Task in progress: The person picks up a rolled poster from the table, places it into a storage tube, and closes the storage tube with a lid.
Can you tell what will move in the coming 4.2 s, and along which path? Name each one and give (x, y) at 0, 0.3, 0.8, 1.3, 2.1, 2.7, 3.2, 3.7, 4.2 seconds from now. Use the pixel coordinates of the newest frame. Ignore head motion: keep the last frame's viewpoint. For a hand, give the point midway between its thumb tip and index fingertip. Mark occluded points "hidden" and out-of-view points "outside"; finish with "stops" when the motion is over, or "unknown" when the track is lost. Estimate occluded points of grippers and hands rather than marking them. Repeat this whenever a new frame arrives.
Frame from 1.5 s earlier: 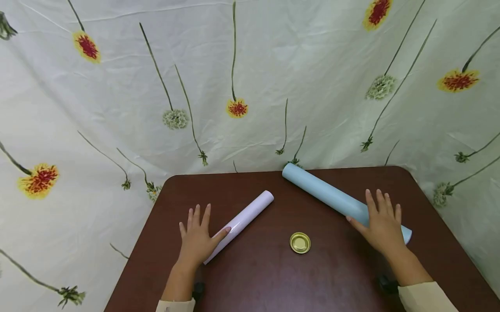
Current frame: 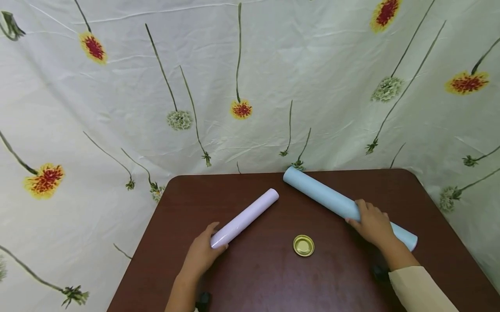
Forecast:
rolled pale lavender poster: (245, 219) (242, 216) (238, 214) (235, 214) (235, 210) (238, 215) (237, 218) (234, 217) (231, 214)
light blue storage tube: (348, 208) (348, 211) (353, 214) (354, 216) (355, 212) (357, 214) (357, 217) (358, 217) (355, 221)
left hand: (214, 233) (213, 232) (208, 227) (199, 223) (195, 223) (198, 225) (195, 226) (189, 220) (182, 214)
right hand: (341, 210) (342, 212) (348, 215) (348, 216) (353, 217) (357, 218) (356, 220) stops

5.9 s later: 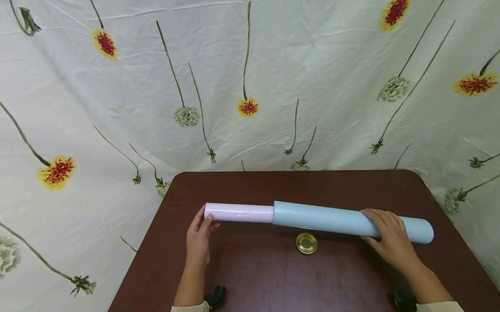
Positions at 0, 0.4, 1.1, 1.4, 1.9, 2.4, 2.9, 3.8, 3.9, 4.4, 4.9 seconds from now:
rolled pale lavender poster: (240, 213) (242, 213) (245, 216) (245, 215) (245, 216) (247, 217) (248, 219) (251, 222) (251, 222) (252, 224) (254, 225)
light blue storage tube: (352, 222) (351, 223) (350, 225) (350, 226) (347, 226) (347, 227) (344, 228) (341, 230) (341, 230) (339, 230) (338, 232)
left hand: (200, 209) (204, 209) (211, 211) (212, 211) (215, 212) (218, 212) (223, 214) (231, 218) (231, 218) (233, 219) (239, 222)
right hand: (351, 225) (351, 226) (350, 227) (350, 228) (348, 229) (346, 230) (345, 231) (342, 231) (342, 231) (340, 233) (338, 234)

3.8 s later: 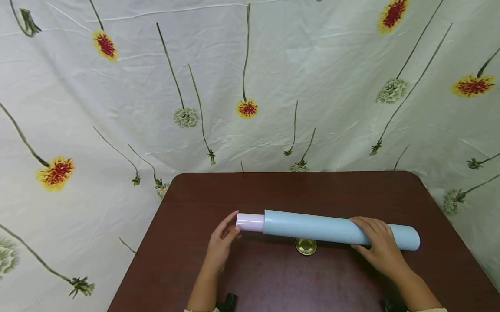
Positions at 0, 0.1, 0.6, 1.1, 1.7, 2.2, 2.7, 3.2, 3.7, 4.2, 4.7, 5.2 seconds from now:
light blue storage tube: (341, 231) (341, 231) (338, 231) (337, 233) (335, 232) (335, 232) (340, 230) (349, 227) (354, 226) stops
left hand: (230, 219) (231, 219) (233, 220) (239, 223) (246, 226) (248, 226) (247, 227) (265, 239) (279, 241) (290, 244) (296, 244) (299, 246)
right hand: (341, 232) (341, 232) (339, 234) (337, 235) (336, 233) (336, 234) (341, 233) (347, 230) (350, 229) stops

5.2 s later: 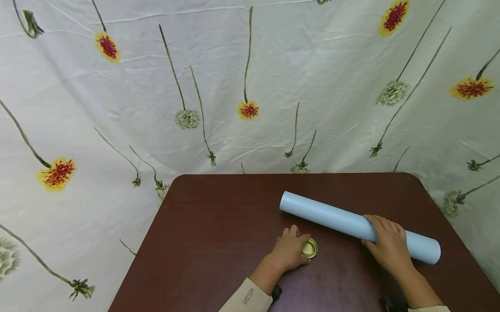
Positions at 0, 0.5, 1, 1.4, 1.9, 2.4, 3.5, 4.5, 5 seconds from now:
light blue storage tube: (358, 225) (357, 226) (354, 226) (352, 226) (349, 228) (345, 230) (341, 230) (331, 234) (327, 236)
round gold metal lid: (309, 248) (306, 249) (293, 238) (282, 227) (266, 210) (259, 207) (262, 211) (252, 222) (250, 224)
left hand: (300, 247) (299, 251) (287, 238) (274, 223) (259, 207) (250, 204) (253, 207) (255, 215) (253, 219)
right hand: (353, 229) (352, 229) (350, 229) (348, 230) (346, 231) (344, 233) (342, 233) (332, 237) (328, 238)

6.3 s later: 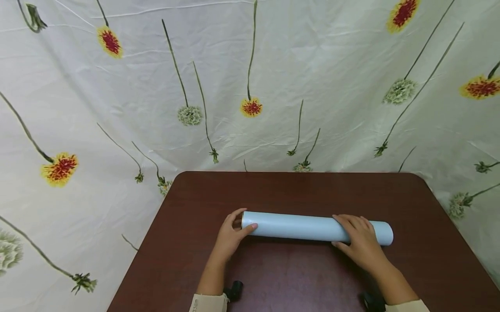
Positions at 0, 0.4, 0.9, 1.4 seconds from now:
light blue storage tube: (316, 228) (299, 224) (294, 225) (293, 224)
left hand: (241, 215) (228, 213) (222, 215) (221, 214)
right hand: (323, 230) (335, 222) (346, 221) (344, 220)

